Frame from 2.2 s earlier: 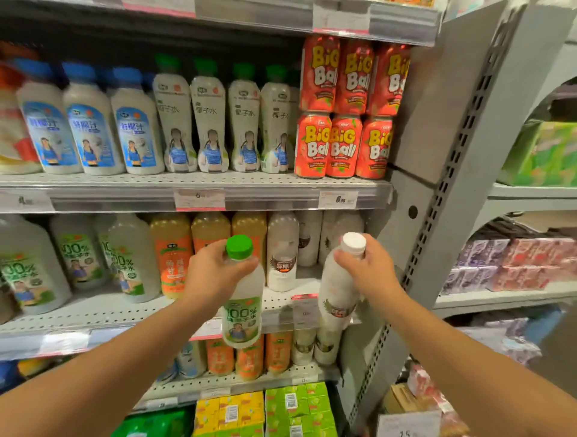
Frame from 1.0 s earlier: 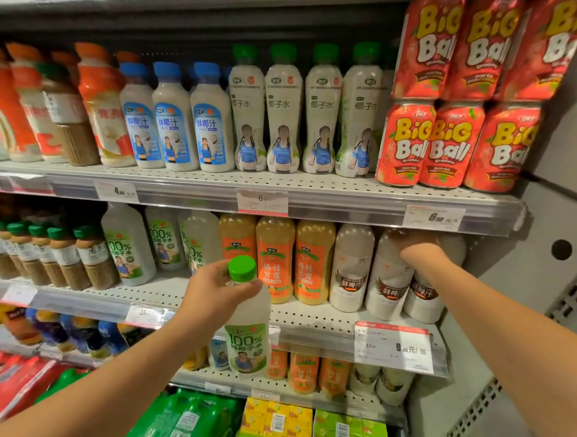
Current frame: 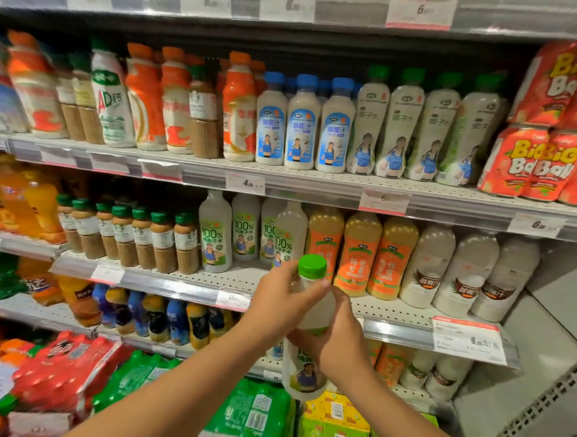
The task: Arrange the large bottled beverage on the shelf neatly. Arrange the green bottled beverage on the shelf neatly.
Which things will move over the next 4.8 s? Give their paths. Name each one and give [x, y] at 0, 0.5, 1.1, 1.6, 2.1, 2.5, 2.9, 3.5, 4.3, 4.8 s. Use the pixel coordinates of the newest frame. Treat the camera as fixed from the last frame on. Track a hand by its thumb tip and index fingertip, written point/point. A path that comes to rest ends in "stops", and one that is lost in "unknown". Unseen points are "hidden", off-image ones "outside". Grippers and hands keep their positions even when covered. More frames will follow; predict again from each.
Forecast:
large coconut water bottle with green cap: [308, 329] [182, 326] [161, 264] [171, 217] [202, 220] [219, 229] [227, 226] [225, 213] [225, 213] hidden
left hand: [331, 279]/[321, 267] [191, 250]/[197, 246] [176, 196]/[181, 161] [193, 177]/[207, 162] [202, 179]/[212, 164] [202, 178]/[211, 164] [200, 177]/[210, 164] [200, 178]/[210, 166] [211, 27]/outside [226, 30]/outside
right hand: [284, 329]/[320, 283] [221, 321]/[276, 282] [204, 281]/[255, 251] [213, 248]/[247, 223] [223, 235]/[263, 223] [233, 259]/[258, 254] [234, 260]/[259, 252] [238, 259]/[272, 247] [317, 6]/outside outside

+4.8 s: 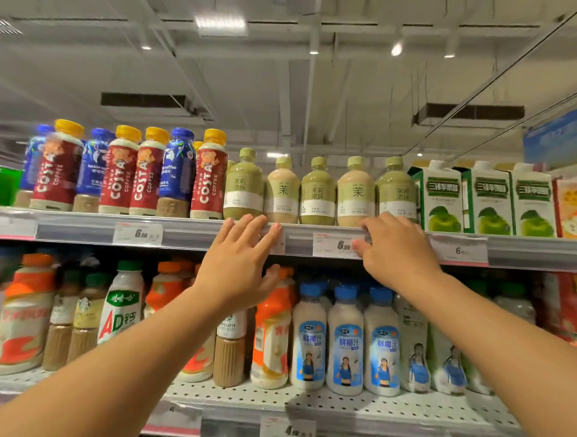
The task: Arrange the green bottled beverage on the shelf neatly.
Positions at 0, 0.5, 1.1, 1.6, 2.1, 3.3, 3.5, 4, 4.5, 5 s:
green matcha tea bottle: [244, 187] [244, 187] [248, 186] [255, 173] [375, 227] [461, 219] [441, 200] [363, 185] [355, 191] [354, 191]
beige jasmine milk tea bottle: [356, 193] [356, 193] [356, 193] [356, 193] [356, 193] [357, 196] [361, 185] [273, 167] [247, 182] [245, 190]
left hand: [278, 266]/[276, 224] [259, 173]/[251, 133] [270, 177]/[262, 142] [277, 155]/[259, 142] [413, 195]/[376, 192] [383, 184]/[365, 148] [386, 170]/[365, 128] [295, 145]/[278, 109] [271, 165]/[254, 128] [267, 176]/[251, 140]
right hand: [350, 237]/[358, 220] [348, 236]/[359, 223] [348, 236]/[358, 220] [351, 239]/[360, 222] [361, 243]/[388, 204] [449, 227]/[471, 181] [427, 204]/[446, 167] [344, 186]/[365, 170] [338, 193]/[361, 183] [335, 211]/[365, 161]

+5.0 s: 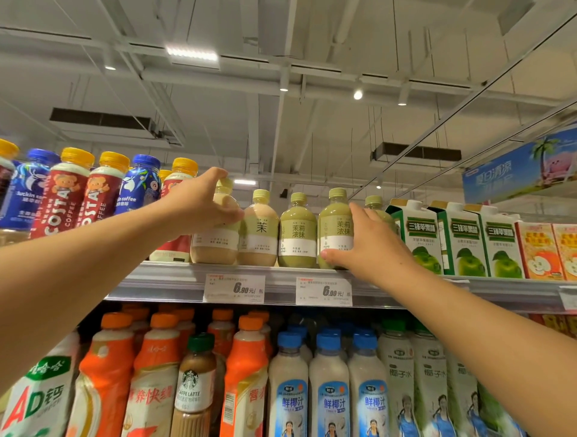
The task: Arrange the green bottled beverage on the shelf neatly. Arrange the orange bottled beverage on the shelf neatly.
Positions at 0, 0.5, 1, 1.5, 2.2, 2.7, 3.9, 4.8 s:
Starbucks latte bottle with green cap: [194, 389] [194, 389] [194, 389] [194, 389] [194, 389] [194, 389] [108, 435] outside
left hand: [243, 211]/[226, 172] [232, 245]/[235, 196] [233, 252]/[235, 212] [219, 295]/[225, 263] outside outside/[32, 420] outside outside
right hand: [319, 252]/[347, 199] [323, 255]/[339, 202] [329, 246]/[347, 211] [329, 294]/[330, 269] outside [176, 420]/[183, 406] [72, 381]/[109, 345] outside

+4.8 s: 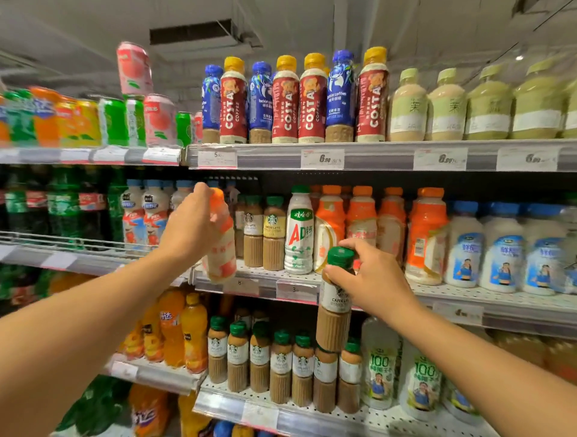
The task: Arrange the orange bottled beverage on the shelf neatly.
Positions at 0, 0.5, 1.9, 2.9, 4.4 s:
Starbucks latte bottle with green cap: [336, 299] [241, 259] [233, 240] [232, 232] [232, 232]
orange and white drink bottle: [217, 236] [145, 275] [165, 261] [333, 293] [395, 236]
left hand: [225, 210]/[212, 201] [164, 237]/[151, 222] [172, 228]/[180, 215] [352, 244]/[339, 225] [311, 294]/[311, 284]
right hand: [325, 266]/[334, 243] [225, 225]/[240, 204] [222, 237]/[226, 190] [326, 304]/[347, 251] [381, 265]/[396, 227]

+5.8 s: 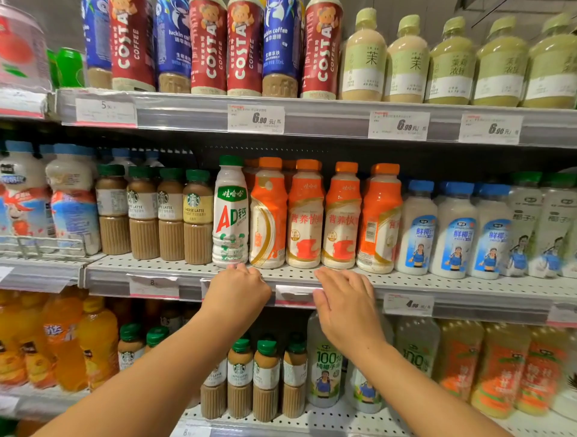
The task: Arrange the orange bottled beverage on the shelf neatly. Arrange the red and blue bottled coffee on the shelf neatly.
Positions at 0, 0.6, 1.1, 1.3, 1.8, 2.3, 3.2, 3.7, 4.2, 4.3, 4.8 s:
red Costa coffee bottle with yellow cap: [133, 43] [133, 43] [133, 43] [133, 43] [133, 43] [152, 52] [113, 3] [132, 83] [129, 87] stops
blue Luckin coffee bottle: [282, 47] [282, 47] [282, 47] [282, 47] [282, 47] [282, 47] [282, 47] [282, 47] [296, 54] [295, 53] [293, 41]
left hand: [241, 287]/[243, 277] [210, 254]/[222, 246] [158, 126]/[154, 85] [166, 122]/[157, 100] [146, 48]/[132, 24] [163, 3]/outside outside [109, 18]/[128, 48] [95, 28]/[120, 59] [105, 29]/[120, 58] [99, 31]/[117, 57]
right hand: [315, 287]/[315, 273] [294, 251]/[299, 241] [251, 114]/[271, 88] [254, 121]/[274, 101] [262, 120]/[277, 89] [259, 118]/[273, 84] [261, 114]/[271, 79] [246, 67]/[277, 59] outside outside outside

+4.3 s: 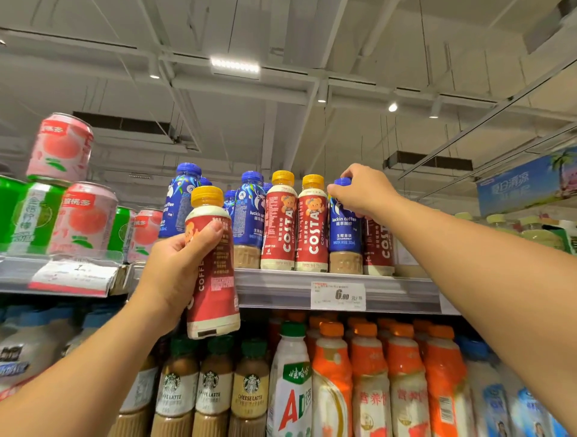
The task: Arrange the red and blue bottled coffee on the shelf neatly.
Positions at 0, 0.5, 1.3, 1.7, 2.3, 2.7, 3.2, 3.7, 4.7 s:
red Costa coffee bottle with yellow cap: [210, 263] [210, 264] [84, 295] [62, 288] [116, 286] [114, 288] [111, 287] [213, 308] [365, 208]
blue Luckin coffee bottle: [344, 227] [349, 222] [218, 196] [223, 213] [215, 215] stops
left hand: [231, 230]/[230, 249] [226, 232]/[225, 247] [79, 252]/[109, 262] [64, 243]/[85, 256] [118, 247]/[131, 254] [114, 250]/[129, 256] [116, 247]/[128, 248] [230, 259]/[233, 275] [266, 342]/[266, 284]
right hand: [327, 186]/[344, 182] [337, 174]/[357, 180] [202, 139]/[226, 153] [203, 162]/[224, 175] [191, 230]/[222, 168] [194, 235]/[226, 170] [188, 240]/[181, 215] [163, 389]/[202, 329] [348, 227]/[366, 214]

